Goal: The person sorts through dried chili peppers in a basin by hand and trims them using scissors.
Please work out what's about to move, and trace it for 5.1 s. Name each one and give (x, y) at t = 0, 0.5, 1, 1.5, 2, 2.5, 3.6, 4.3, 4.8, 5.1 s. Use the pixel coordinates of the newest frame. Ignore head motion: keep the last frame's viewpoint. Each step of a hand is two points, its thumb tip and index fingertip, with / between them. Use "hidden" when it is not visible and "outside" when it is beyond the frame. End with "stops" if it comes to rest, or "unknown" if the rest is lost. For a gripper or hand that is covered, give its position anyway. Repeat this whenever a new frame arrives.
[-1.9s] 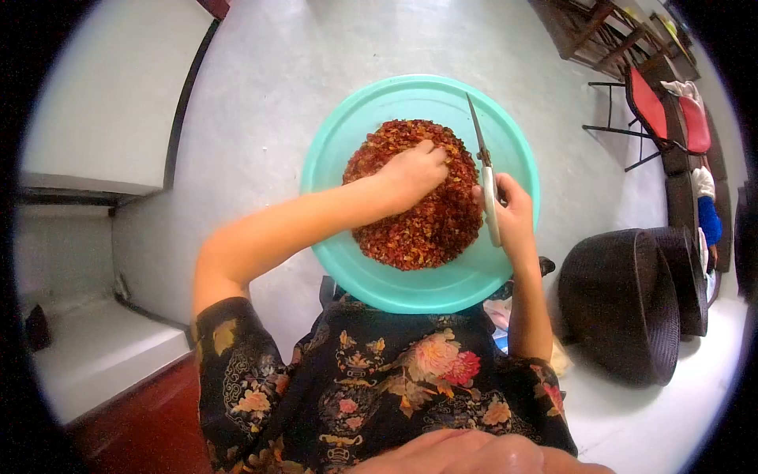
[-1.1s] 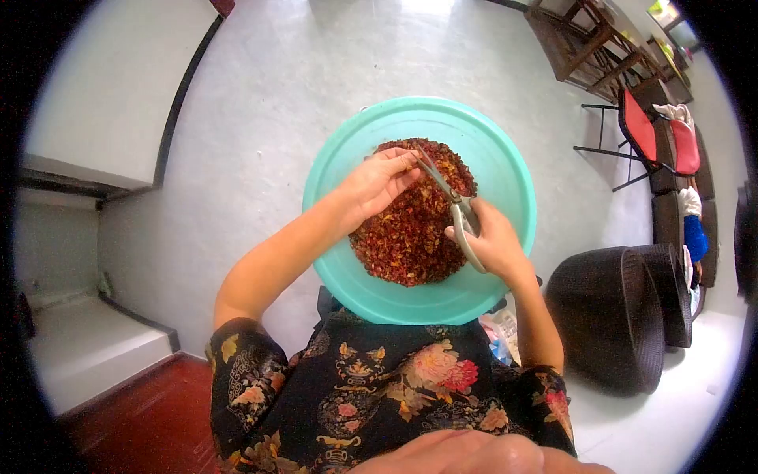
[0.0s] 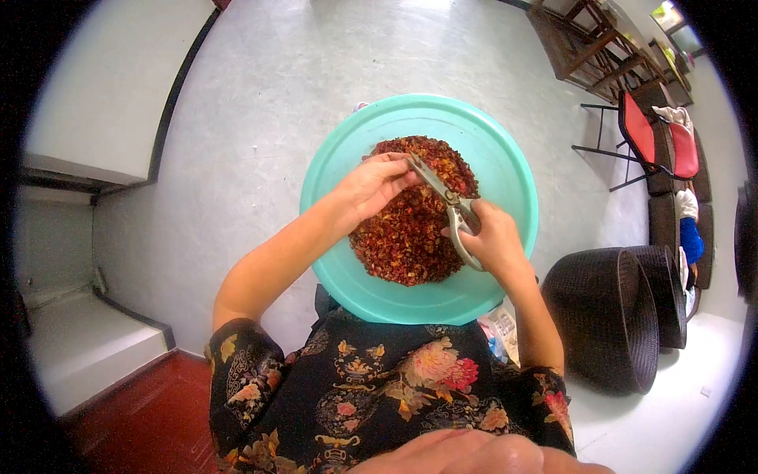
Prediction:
metal scissors: (452, 199) (460, 196) (452, 199) (450, 204) (452, 207) (453, 201) (471, 187) (466, 183) (464, 185) (452, 194)
left hand: (406, 161)/(411, 158) (402, 150)/(408, 148) (406, 161)/(409, 154) (411, 172)/(413, 164) (407, 164)/(411, 162) (402, 162)/(408, 153) (380, 171)/(380, 152) (375, 274)/(385, 262) (420, 281)/(425, 279) (404, 182)/(411, 175)
right hand: (449, 228)/(475, 220) (454, 223)/(476, 221) (446, 230)/(473, 219) (452, 228)/(468, 223) (445, 232)/(470, 228) (448, 228)/(470, 221) (461, 218)/(475, 216) (461, 213)/(473, 207) (459, 214)/(475, 212) (446, 228)/(467, 219)

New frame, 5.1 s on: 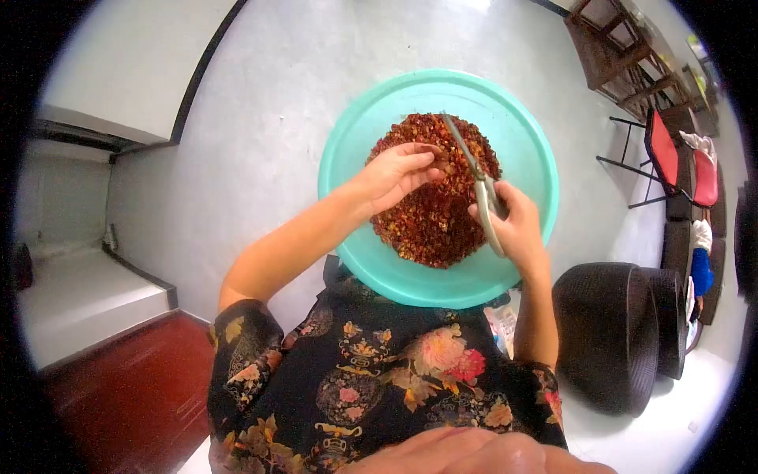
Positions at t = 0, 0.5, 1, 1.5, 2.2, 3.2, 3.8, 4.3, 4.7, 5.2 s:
metal scissors: (478, 174) (474, 180) (468, 183) (468, 183) (469, 189) (464, 193) (482, 177) (510, 179) (497, 174) (489, 164)
left hand: (430, 156)/(437, 151) (394, 116)/(451, 141) (388, 116)/(444, 146) (387, 118)/(444, 143) (396, 128)/(436, 149) (396, 130)/(435, 154) (418, 169)/(424, 151) (452, 259)/(474, 248) (463, 251)/(472, 245) (421, 120)/(438, 123)
right hand: (468, 208)/(491, 203) (469, 214)/(497, 189) (477, 216)/(492, 205) (467, 216)/(493, 194) (477, 219)/(492, 204) (480, 222)/(489, 211) (485, 211)/(502, 202) (510, 216)/(522, 198) (501, 212)/(516, 198) (477, 201)/(504, 185)

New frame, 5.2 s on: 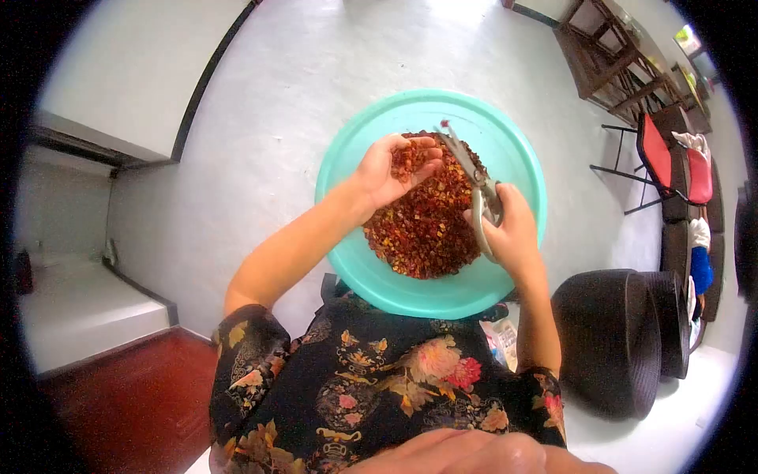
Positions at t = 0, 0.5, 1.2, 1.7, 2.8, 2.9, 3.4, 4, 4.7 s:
metal scissors: (477, 179) (454, 190) (454, 200) (455, 203) (463, 206) (457, 205) (457, 206) (460, 200) (459, 199)
handful of dried chili pieces: (409, 159) (420, 171) (415, 166) (420, 166) (421, 168) (426, 169) (428, 174) (418, 171) (412, 170)
left hand: (412, 140)/(429, 142) (406, 137)/(454, 149) (400, 138)/(439, 138) (399, 143)/(440, 140) (396, 142)/(437, 147) (396, 143)/(442, 151) (399, 147)/(444, 155) (399, 147)/(439, 146) (399, 147)/(440, 149)
right hand: (467, 215)/(493, 199) (463, 225)/(484, 201) (456, 235)/(482, 201) (470, 234)/(484, 218) (464, 233)/(482, 221) (458, 238)/(480, 211) (460, 239)/(480, 223) (456, 235)/(483, 211) (470, 230)/(488, 211)

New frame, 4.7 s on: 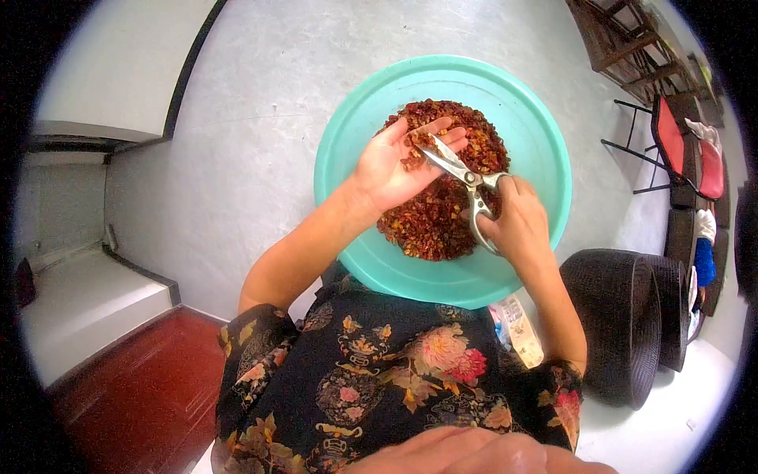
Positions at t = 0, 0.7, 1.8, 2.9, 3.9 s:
handful of dried chili pieces: (418, 146) (419, 142) (424, 160) (423, 155) (420, 140)
left hand: (404, 120)/(450, 123) (411, 122)/(440, 117) (415, 129)/(454, 138) (393, 108)/(455, 124) (389, 105)/(435, 114)

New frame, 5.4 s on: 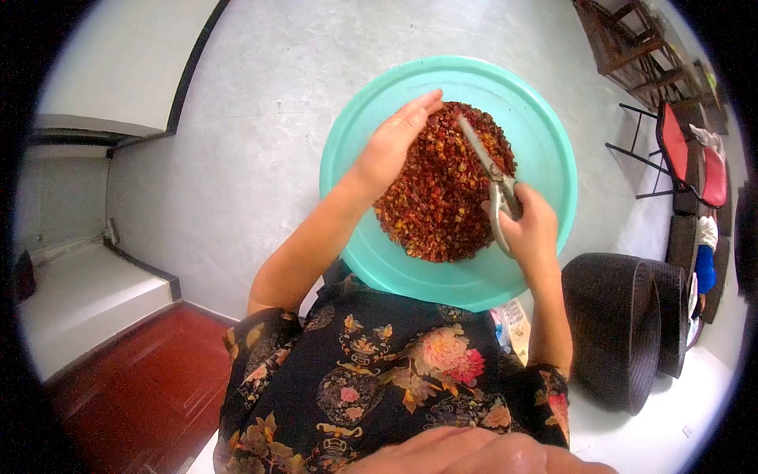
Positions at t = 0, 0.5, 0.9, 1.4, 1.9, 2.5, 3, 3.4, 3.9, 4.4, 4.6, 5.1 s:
metal scissors: (495, 174) (496, 173) (492, 175) (490, 174) (493, 175) (482, 185) (482, 189) (518, 169) (508, 171) (510, 175) (495, 179) (485, 179)
left hand: (420, 108)/(437, 91) (429, 148)/(430, 134) (435, 155)/(434, 145) (438, 156)/(437, 147) (432, 131)/(433, 130) (446, 153)/(454, 153) (441, 150)/(452, 148) (455, 174)/(461, 162) (456, 217)/(462, 209) (465, 154)/(469, 152) (452, 146)/(460, 144) (447, 152)/(454, 147)
right hand: (496, 206)/(512, 204) (491, 203)/(514, 203) (496, 208)/(510, 203) (494, 210)/(508, 202) (489, 208)/(509, 203) (472, 224)/(505, 192) (472, 230)/(498, 197) (494, 204)/(512, 193) (491, 205)/(513, 190) (491, 209)/(512, 193) (483, 215)/(507, 194) (483, 216)/(510, 186)

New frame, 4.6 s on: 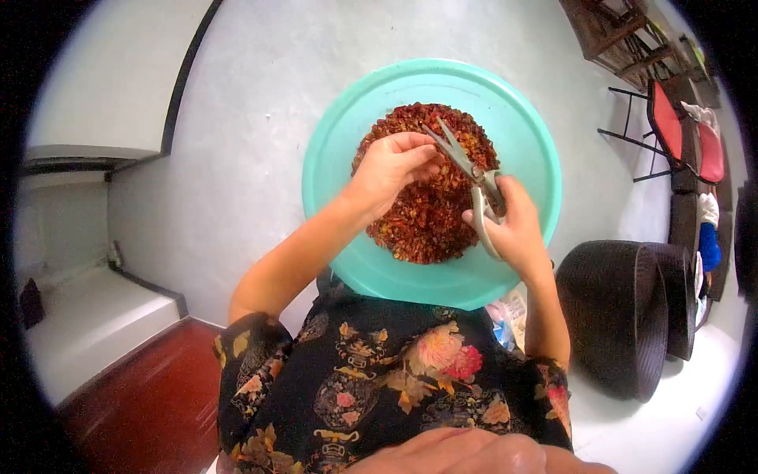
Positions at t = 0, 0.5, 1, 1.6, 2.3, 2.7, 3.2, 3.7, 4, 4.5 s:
metal scissors: (477, 175) (468, 176) (466, 179) (474, 173) (485, 169) (497, 143) (495, 145) (489, 155) (477, 168) (468, 175)
left hand: (430, 146)/(438, 144) (426, 153)/(433, 147) (427, 147)/(437, 149) (425, 152)/(429, 149) (434, 181)/(436, 173) (433, 235)/(435, 228) (431, 257)/(444, 246) (450, 218)/(455, 209) (422, 143)/(436, 138) (413, 135)/(424, 133)
right hand: (467, 213)/(492, 189) (468, 213)/(494, 181) (462, 216)/(491, 191) (467, 209)/(490, 204) (470, 206)/(491, 197) (480, 178)/(487, 177) (478, 180)/(486, 177) (473, 190)/(487, 188) (468, 202)/(490, 197) (461, 214)/(487, 192)

